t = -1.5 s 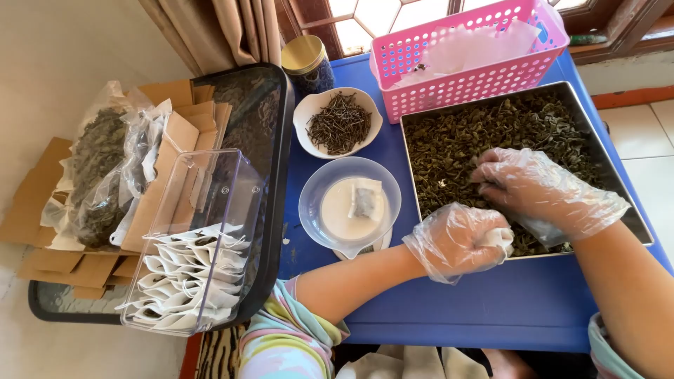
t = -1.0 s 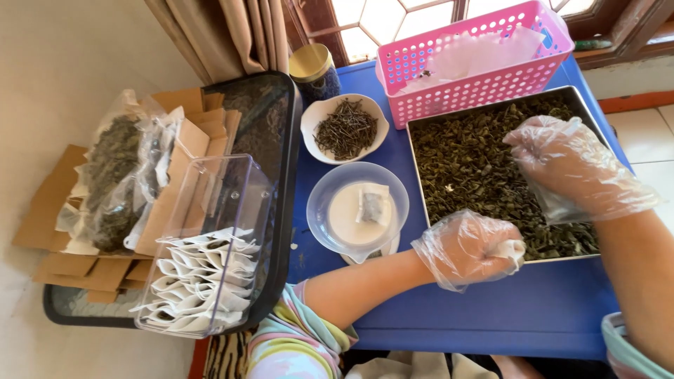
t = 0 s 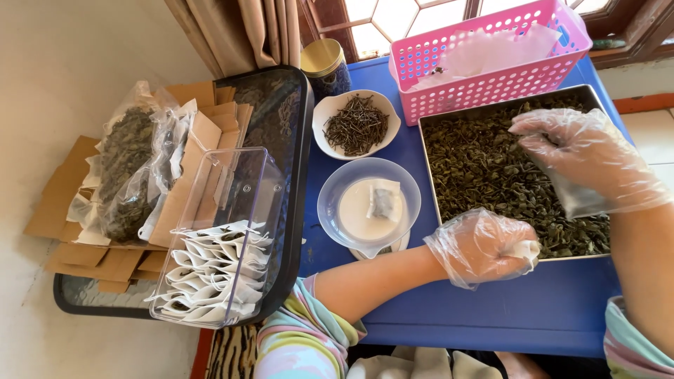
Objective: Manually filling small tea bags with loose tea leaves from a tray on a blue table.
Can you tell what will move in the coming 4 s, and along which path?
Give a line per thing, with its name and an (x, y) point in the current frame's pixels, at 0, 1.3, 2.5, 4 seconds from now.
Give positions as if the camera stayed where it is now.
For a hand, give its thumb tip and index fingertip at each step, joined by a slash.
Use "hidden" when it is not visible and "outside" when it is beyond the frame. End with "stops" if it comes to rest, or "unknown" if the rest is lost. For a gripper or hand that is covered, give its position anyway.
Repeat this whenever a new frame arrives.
white drawstring tea bag: (524, 252) (498, 204) (494, 203) (511, 225)
left hand: (528, 256)/(526, 260) (511, 209)/(508, 208) (510, 211)/(506, 208) (515, 232)/(523, 232)
right hand: (526, 142)/(518, 129) (528, 178)/(526, 168) (524, 183)/(513, 180) (532, 151)/(528, 142)

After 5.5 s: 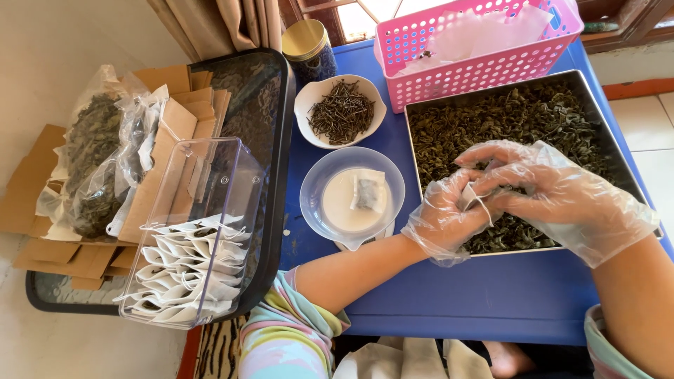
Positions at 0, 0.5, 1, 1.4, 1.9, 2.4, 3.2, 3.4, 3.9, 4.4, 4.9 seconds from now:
white drawstring tea bag: (472, 197) (478, 189) (476, 194) (488, 205) (504, 238) (487, 205) (479, 199) (477, 199) stops
left hand: (499, 202)/(492, 185) (491, 194)/(489, 173) (493, 196)/(486, 176) (508, 214)/(501, 210) (499, 253)/(512, 231) (503, 215)/(502, 205) (500, 202)/(497, 191) (499, 202)/(497, 195) (500, 200)/(496, 192) stops
right hand: (498, 196)/(472, 198) (506, 179)/(485, 194) (504, 170)/(484, 186) (528, 151)/(498, 154) (504, 161)/(494, 159) (526, 134)/(516, 127) (503, 184)/(490, 181) (494, 189)/(484, 185) (509, 184)/(493, 184) (507, 189)/(488, 188) (510, 188)/(490, 191)

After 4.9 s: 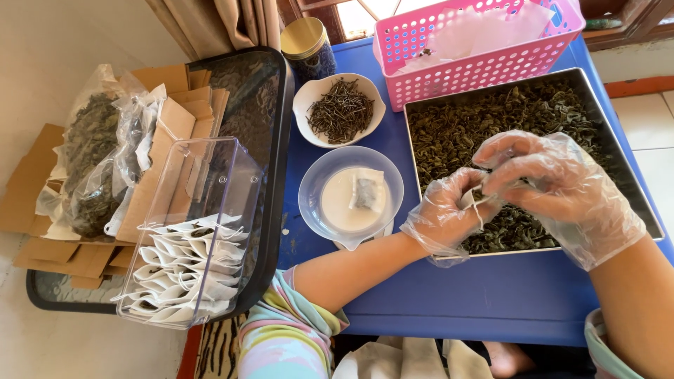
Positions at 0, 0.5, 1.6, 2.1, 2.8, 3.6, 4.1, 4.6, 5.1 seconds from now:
white drawstring tea bag: (473, 197) (472, 196) (466, 195) (491, 175) (489, 181) (473, 186) (486, 181) (480, 175) (481, 178)
left hand: (497, 203)/(492, 190) (494, 201)/(493, 184) (496, 200)/(494, 158) (478, 193)/(483, 162) (478, 180)/(479, 173) (473, 174)/(487, 168) (489, 177)/(489, 173) (482, 188)/(484, 167) (492, 187)/(487, 179)
right hand: (509, 188)/(489, 191) (501, 188)/(491, 183) (483, 190)/(466, 191) (505, 148)/(503, 144) (495, 174)/(493, 169) (487, 194)/(476, 190) (499, 175)/(491, 173) (492, 169)/(486, 171) (486, 184)/(493, 187)

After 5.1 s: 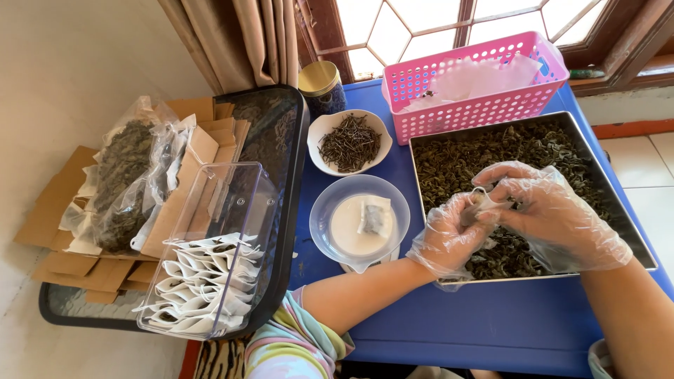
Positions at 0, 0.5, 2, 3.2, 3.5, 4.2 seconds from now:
left hand: (491, 216)/(486, 208) (491, 224)/(490, 216) (482, 226)/(479, 221) (487, 224)/(487, 207) stops
right hand: (486, 212)/(492, 216) (489, 205)/(485, 208) (496, 195)/(504, 191) (501, 204)/(493, 193) (509, 171)/(498, 177) (489, 186)/(489, 185)

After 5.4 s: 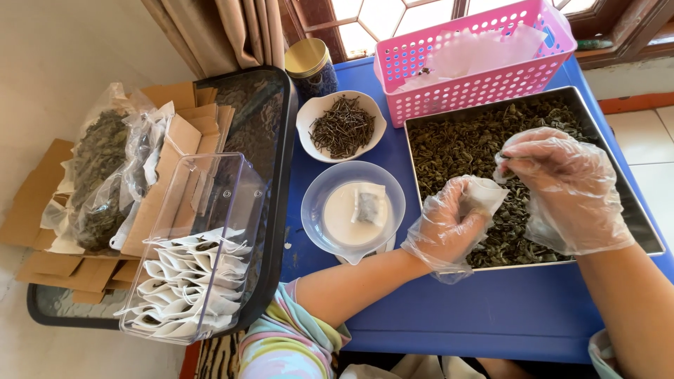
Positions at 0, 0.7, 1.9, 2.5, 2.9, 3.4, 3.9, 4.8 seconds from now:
left hand: (486, 208)/(487, 192) (482, 211)/(483, 197) (486, 208)/(483, 197) (482, 210)/(480, 191) (482, 207)/(481, 178) (484, 202)/(482, 179) (482, 202)/(481, 180) (485, 205)/(478, 208)
right hand: (510, 163)/(508, 159) (504, 174)/(503, 165) (494, 186)/(499, 180) (505, 176)/(500, 170) (506, 175)/(493, 172) (489, 193)/(477, 181) (486, 192)/(482, 187) (488, 200)/(491, 207)

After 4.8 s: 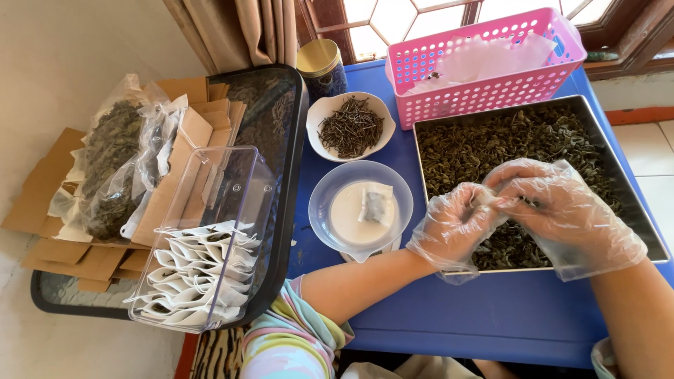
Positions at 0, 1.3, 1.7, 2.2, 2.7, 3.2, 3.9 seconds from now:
white drawstring tea bag: (487, 206) (461, 147) (340, 215) stops
left hand: (494, 207)/(486, 210) (531, 290)/(541, 277) (521, 297)/(526, 291) (523, 285)/(528, 285) (509, 286)/(522, 282) (514, 284)/(520, 283) (515, 284)/(522, 281)
right hand: (497, 202)/(500, 209) (473, 150)/(478, 147) (357, 189)/(351, 181) (436, 201)/(433, 174) stops

